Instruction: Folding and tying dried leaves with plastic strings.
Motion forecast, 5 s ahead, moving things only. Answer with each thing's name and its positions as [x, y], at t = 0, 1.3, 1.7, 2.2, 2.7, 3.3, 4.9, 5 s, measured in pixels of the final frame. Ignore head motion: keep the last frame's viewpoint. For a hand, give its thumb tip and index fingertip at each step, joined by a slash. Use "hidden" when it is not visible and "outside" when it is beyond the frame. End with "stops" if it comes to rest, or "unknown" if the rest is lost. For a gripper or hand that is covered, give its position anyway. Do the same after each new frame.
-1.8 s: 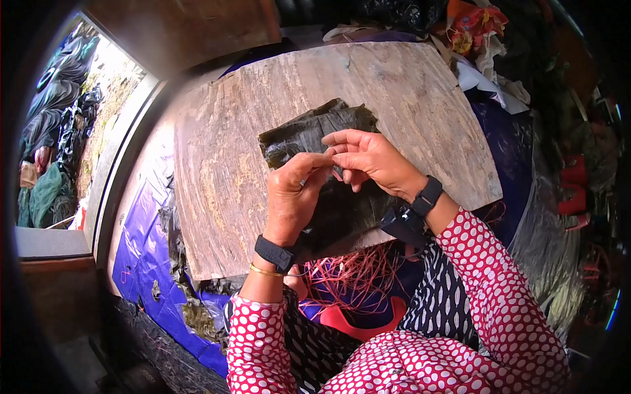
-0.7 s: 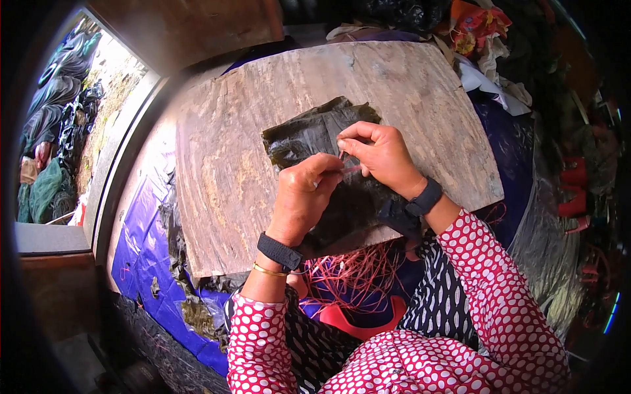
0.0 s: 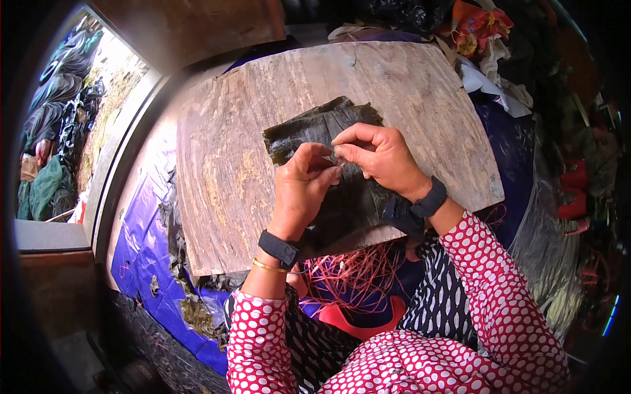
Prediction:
left hand: [335, 166]/[333, 159] [334, 166]/[331, 159] [326, 162]/[323, 159] [324, 159]/[328, 159] [329, 165]/[329, 168] [320, 175]/[317, 171] [287, 180]/[278, 187] [290, 181]/[277, 182]
right hand: [340, 147]/[337, 147] [341, 158]/[336, 159] [337, 161]/[335, 163] [338, 155]/[334, 158] [339, 161]/[334, 160] [347, 163]/[344, 162] [385, 149]/[396, 154] [387, 144]/[393, 143]

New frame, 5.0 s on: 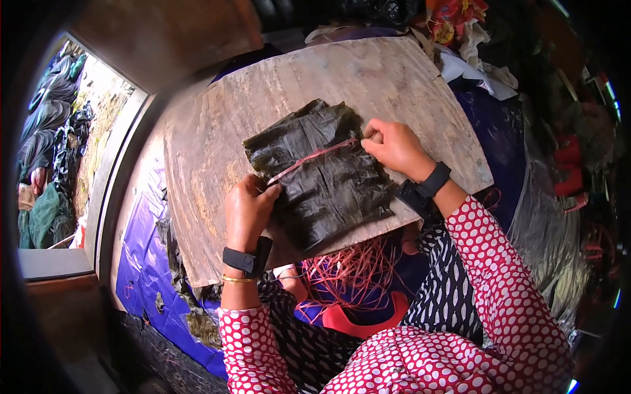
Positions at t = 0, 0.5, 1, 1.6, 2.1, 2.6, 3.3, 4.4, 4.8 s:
red plastic string: [311, 158] [310, 160] [311, 157] [308, 162] [313, 167] [307, 169] [315, 171] [324, 171] [321, 171]
left hand: [273, 188]/[262, 191] [265, 190]/[263, 179] [254, 158]/[248, 139] [256, 182]/[256, 182] [274, 151]/[264, 151] [261, 165]/[254, 169] [267, 169]/[263, 158] [268, 173]/[261, 166] [267, 171]/[261, 169]
right hand: [366, 141]/[371, 140] [359, 146]/[359, 135] [352, 155]/[351, 146] [373, 195]/[368, 191] [378, 146]/[378, 141] [363, 148]/[364, 143] [338, 153]/[322, 144] [336, 142]/[332, 128] [347, 152]/[340, 138]

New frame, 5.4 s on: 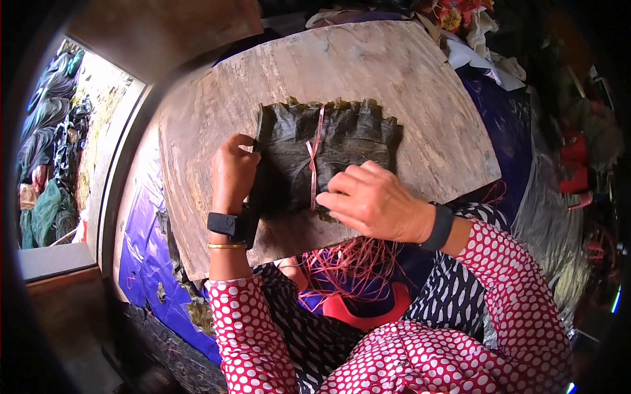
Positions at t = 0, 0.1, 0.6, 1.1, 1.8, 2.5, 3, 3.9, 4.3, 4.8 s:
folded bundle of dark leaves: [323, 158] [323, 156] [317, 157] [314, 162] [313, 176] [215, 194] [172, 334] [239, 330] [229, 328] [229, 328]
red plastic string: [314, 159] [314, 159] [313, 162] [301, 158] [299, 161] [191, 279] [164, 317] [246, 325] hidden hidden
left hand: [254, 153]/[250, 144] [254, 153]/[251, 143] [255, 155]/[253, 147] [246, 149]/[241, 140] [361, 207]/[379, 194] [242, 183]/[221, 174] [181, 324]/[183, 322] [240, 326]/[235, 329] [212, 233]/[209, 228] [168, 247]/[168, 242]
right hand: [339, 214]/[338, 206] [339, 218]/[339, 210] [339, 220]/[338, 211] [376, 157]/[386, 165] [360, 156]/[372, 155] [372, 216]/[361, 209] [395, 216]/[388, 215] [375, 232]/[374, 231] [382, 234]/[382, 236] [377, 240]/[377, 241]

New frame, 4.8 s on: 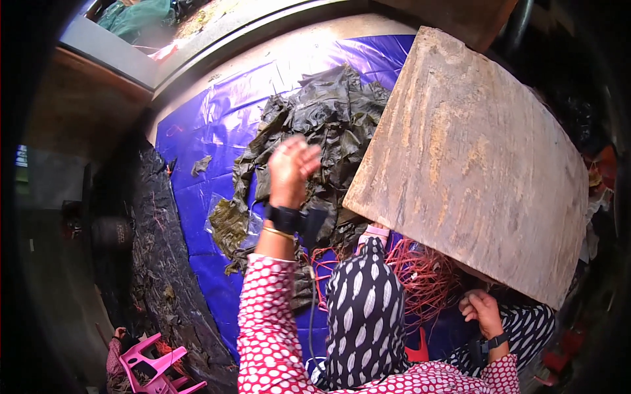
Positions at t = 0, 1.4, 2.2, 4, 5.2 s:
long dark ruffled leaf: [325, 106] [325, 106] [324, 107] outside [570, 309]
left hand: [303, 143]/[303, 137] [306, 165]/[308, 161] [329, 137]/[330, 130] unknown
right hand: [472, 295]/[467, 295] [467, 300]/[464, 300] [467, 303]/[463, 303] [485, 301]/[486, 261] unknown

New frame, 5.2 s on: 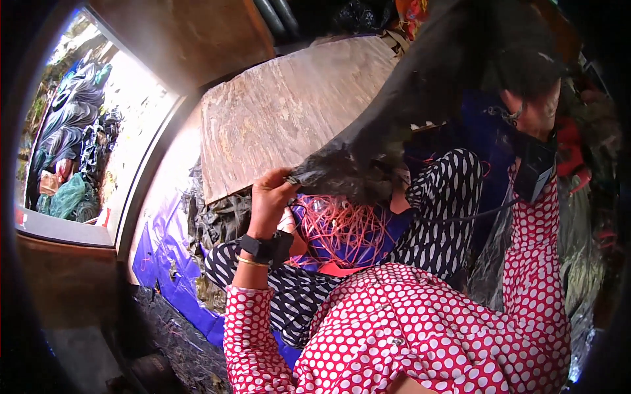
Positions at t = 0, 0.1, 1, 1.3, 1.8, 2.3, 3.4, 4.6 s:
long dark ruffled leaf: [414, 103] [407, 102] [315, 103] [205, 104] [162, 98] [323, 67] [323, 123] [321, 124]
left hand: [297, 179]/[299, 170] [306, 185]/[307, 176] [234, 66]/[226, 10] unknown
right hand: [527, 63]/[498, 50] [526, 59]/[493, 44] [343, 12]/[298, 50] [366, 190]/[356, 150] [326, 116]/[311, 117] [378, 71]/[380, 60] [373, 175]/[367, 163] [361, 193]/[361, 196]

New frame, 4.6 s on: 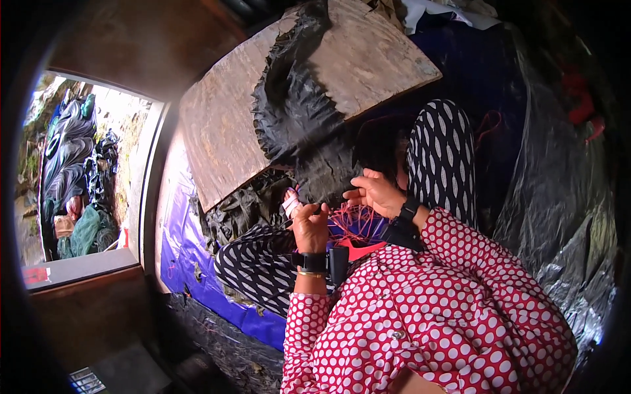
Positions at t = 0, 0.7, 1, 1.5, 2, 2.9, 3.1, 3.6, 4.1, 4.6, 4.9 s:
long dark ruffled leaf: [296, 113] [301, 116] [307, 113] [312, 110] [314, 113] [312, 116] [318, 113] [315, 111] stops
left hand: [310, 204]/[309, 204] [310, 198]/[308, 195] [307, 188]/[309, 184] [309, 193]/[304, 188] [321, 199]/[313, 191] [315, 198]/[308, 192] [312, 185]/[312, 181] [313, 195]/[311, 189] [322, 193]/[314, 174] [311, 186]/[311, 182] [318, 186]/[318, 182]
right hand: [352, 176]/[353, 178] [352, 174]/[350, 168] [352, 160]/[350, 160] [358, 167]/[356, 164] [355, 168]/[352, 169] [354, 166]/[351, 167] [357, 158]/[356, 157] [358, 159]/[357, 160] [358, 156]/[356, 158] [358, 150]/[357, 148] [361, 154]/[362, 147]

